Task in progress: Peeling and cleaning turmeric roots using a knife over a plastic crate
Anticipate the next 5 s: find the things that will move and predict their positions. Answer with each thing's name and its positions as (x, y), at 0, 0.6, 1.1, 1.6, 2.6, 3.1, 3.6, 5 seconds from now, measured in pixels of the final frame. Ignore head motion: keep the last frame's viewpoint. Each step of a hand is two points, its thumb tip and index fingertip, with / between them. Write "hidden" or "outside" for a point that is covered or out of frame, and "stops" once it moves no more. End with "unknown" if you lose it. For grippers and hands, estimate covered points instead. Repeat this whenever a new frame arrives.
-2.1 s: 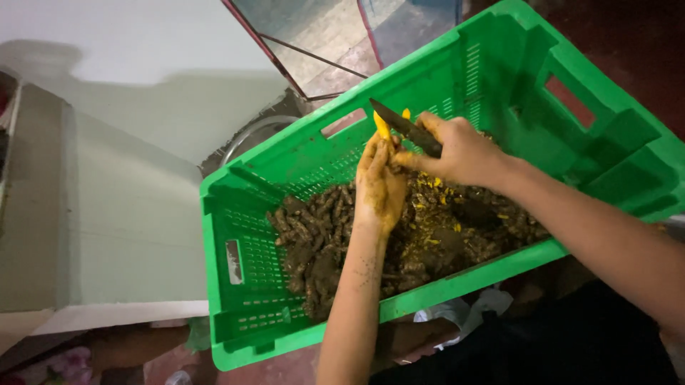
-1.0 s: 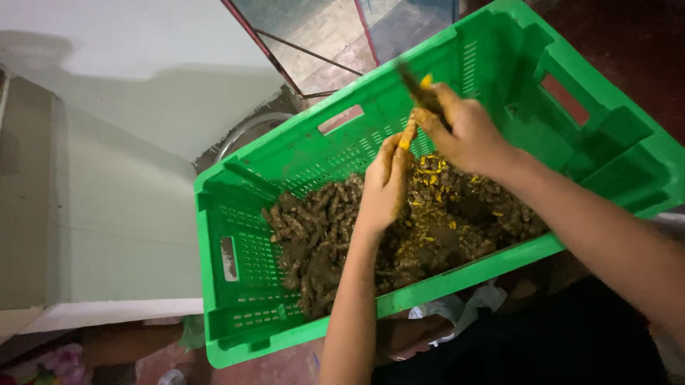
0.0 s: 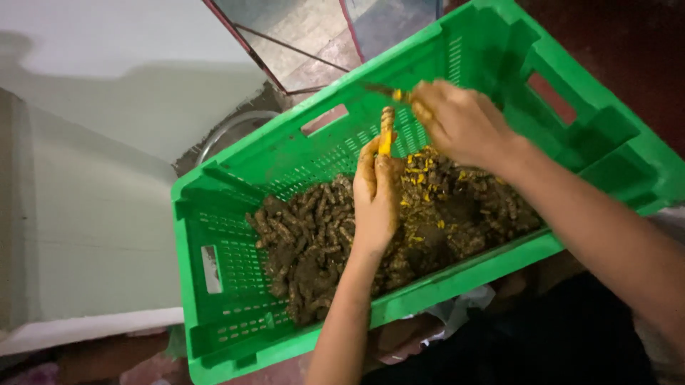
knife with dark pointed blade: (405, 96) (374, 154) (374, 152) (396, 108) (380, 146) (388, 145) (403, 124) (385, 152)
slender turmeric root: (386, 135) (376, 147) (376, 149) (370, 148) (377, 150) stops
left hand: (379, 158)/(391, 141) (373, 163)/(382, 165) (374, 162)/(385, 162) (368, 154)/(382, 159) (379, 157)/(383, 154) (373, 155)/(388, 156) (380, 157)/(391, 154) (372, 164)/(380, 157)
right hand: (414, 112)/(413, 108) (394, 162)/(390, 150) (396, 163)/(387, 153) (405, 122)/(397, 113) (395, 151)/(387, 142) (402, 149)/(388, 134) (410, 130)/(402, 122) (397, 160)/(387, 148)

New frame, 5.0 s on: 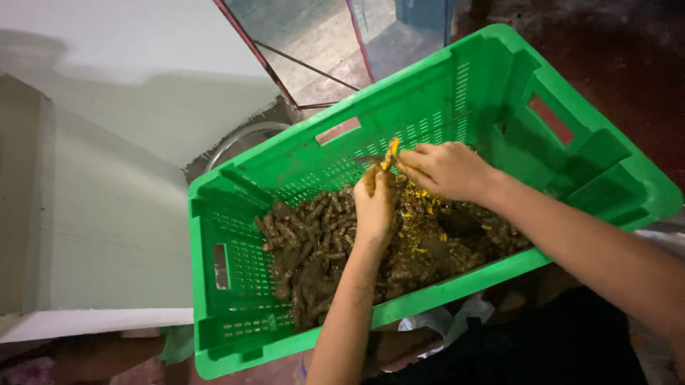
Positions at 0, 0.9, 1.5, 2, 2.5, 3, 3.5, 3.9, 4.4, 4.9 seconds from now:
knife with dark pointed blade: (396, 160) (401, 158) (405, 152) (415, 129) (396, 171) (404, 167) (397, 168) (422, 130) (403, 165) (393, 162)
left hand: (383, 172)/(391, 166) (385, 174)/(385, 164) (385, 173)/(381, 159) (399, 171)/(391, 167) (396, 179)/(403, 188) (400, 176)/(411, 186) (398, 182)/(394, 181) (395, 177)/(395, 181) (386, 168)/(395, 174) (379, 168)/(387, 178)
right hand: (407, 168)/(397, 157) (412, 165)/(402, 155) (414, 157)/(409, 150) (403, 142)/(407, 146) (401, 172)/(410, 160) (414, 169)/(428, 155) (403, 174)/(420, 168) (422, 138)/(444, 152) (404, 171)/(421, 161) (395, 169)/(420, 162)

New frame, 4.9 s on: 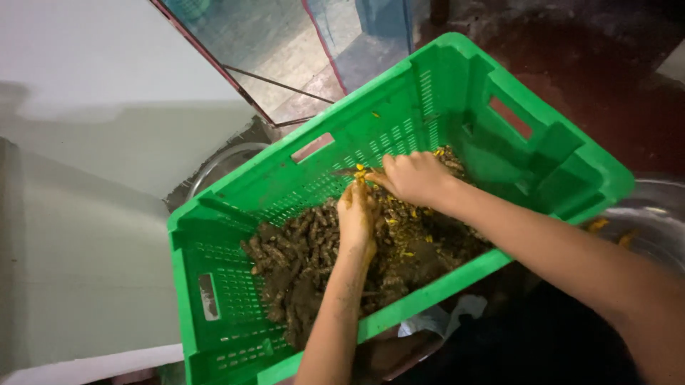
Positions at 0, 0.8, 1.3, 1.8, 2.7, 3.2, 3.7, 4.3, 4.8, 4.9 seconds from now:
knife with dark pointed blade: (370, 172) hidden hidden hidden hidden hidden hidden (352, 147) (369, 182) (366, 191)
slender turmeric root: (360, 179) (432, 138) hidden hidden hidden hidden hidden hidden hidden hidden
thick knobbly turmeric root: hidden hidden hidden hidden hidden hidden (386, 175) (349, 168) (358, 181) (350, 182)
left hand: (356, 180)/(366, 189) (390, 193)/(403, 187) (396, 231)/(382, 224) (365, 200)/(356, 203) (339, 253)/(339, 244) (346, 255)/(344, 250) (387, 184)/(382, 163) (349, 167)/(349, 159) (356, 169)/(367, 176) (348, 169)/(357, 177)
right hand: (373, 179)/(396, 169) (461, 128)/(460, 124) unknown

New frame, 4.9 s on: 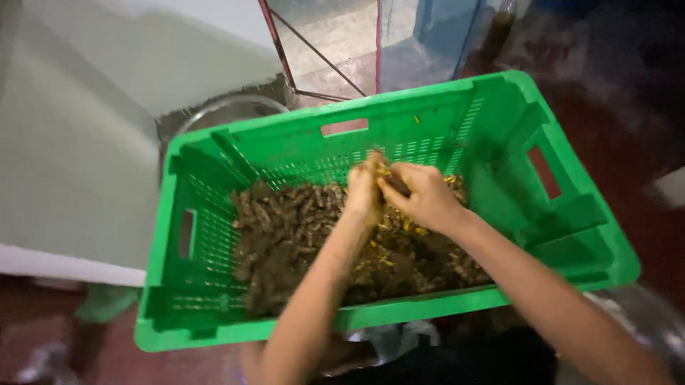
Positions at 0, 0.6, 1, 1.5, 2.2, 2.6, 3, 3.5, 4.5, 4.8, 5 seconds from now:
knife with dark pointed blade: (394, 181) (380, 185) (375, 194) (376, 169) (377, 173) (375, 176) (378, 170) (379, 178) (390, 166) (398, 174) (399, 174)
thick knobbly turmeric root: (377, 167) (374, 167) (368, 171) (372, 173) (372, 179) (371, 176) (374, 176) (379, 178) (390, 169) (394, 174) (395, 174)
left hand: (379, 153)/(385, 164) (364, 149)/(379, 132) (362, 156)/(371, 138) (363, 157)/(374, 141) (366, 158)/(377, 144) (366, 157)/(378, 142) (367, 160)/(377, 144) (373, 157)/(385, 144) (385, 175)/(391, 174) (394, 186)/(392, 175) (392, 183)/(395, 184)
right hand: (380, 187)/(390, 184) (385, 191)/(397, 182) (387, 201)/(394, 189) (397, 178)/(394, 171) (393, 184)/(391, 171) (393, 180)/(392, 171) (402, 172)/(395, 161) (400, 188)/(396, 166) (417, 172)/(413, 152) (418, 183)/(421, 148) (423, 172)/(417, 149)

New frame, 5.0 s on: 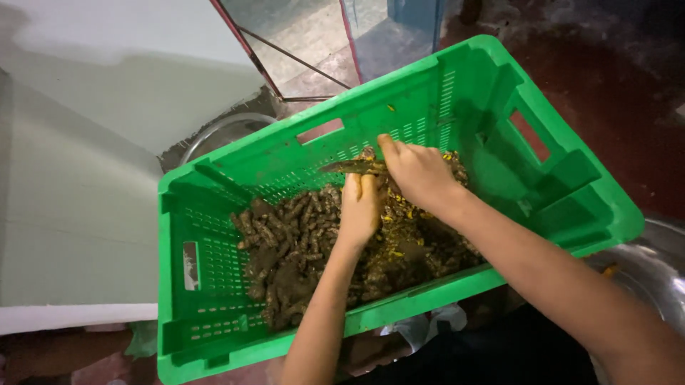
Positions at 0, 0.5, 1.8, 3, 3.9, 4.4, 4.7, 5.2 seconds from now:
knife with dark pointed blade: (372, 167) (373, 167) (372, 169) (406, 138) (345, 200) (342, 205) (339, 190) (344, 206)
thick knobbly turmeric root: (370, 167) (379, 171) (374, 167) (371, 172) (334, 169) (331, 176) stops
left hand: (368, 176)/(373, 177) (382, 171)/(381, 181) (388, 167)/(375, 152) (375, 159)/(372, 158) (320, 149)/(329, 122) (315, 156)/(321, 145) (323, 156)/(326, 139) (320, 158)/(324, 138)
right hand: (396, 160)/(386, 138) (390, 157)/(370, 147) (402, 170)/(376, 142) (408, 149)/(418, 140) (353, 206)/(366, 189) (349, 212)/(358, 181) (347, 199)/(359, 169) (354, 210)/(364, 189)

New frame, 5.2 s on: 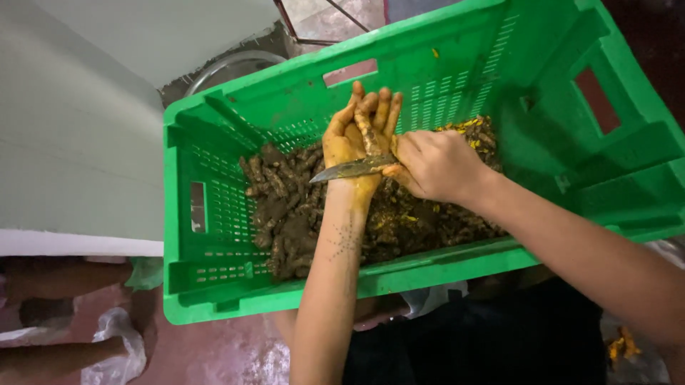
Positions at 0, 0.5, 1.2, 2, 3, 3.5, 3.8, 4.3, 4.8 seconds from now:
knife with dark pointed blade: (377, 164) (377, 159) (372, 158) (388, 130) (386, 119) (408, 134) (370, 153) (378, 143) (378, 139)
thick knobbly turmeric root: (366, 129) (363, 131) (368, 134) (375, 140) (371, 127) (387, 110) (356, 126) stops
left hand: (354, 105)/(362, 81) (354, 105)/(361, 84) (359, 108)/(365, 102) (361, 113)/(370, 111) (362, 111)/(370, 89) (377, 97)/(392, 78) (345, 106)/(355, 88) (350, 111)/(365, 89) (348, 107)/(365, 91)
right hand: (389, 170)/(401, 148) (387, 166)/(398, 144) (384, 155)/(402, 125) (390, 140)/(409, 116) (391, 137)/(406, 124) (386, 136)/(393, 136) (379, 160)/(395, 136) (384, 145)/(402, 129) (380, 149)/(402, 132)

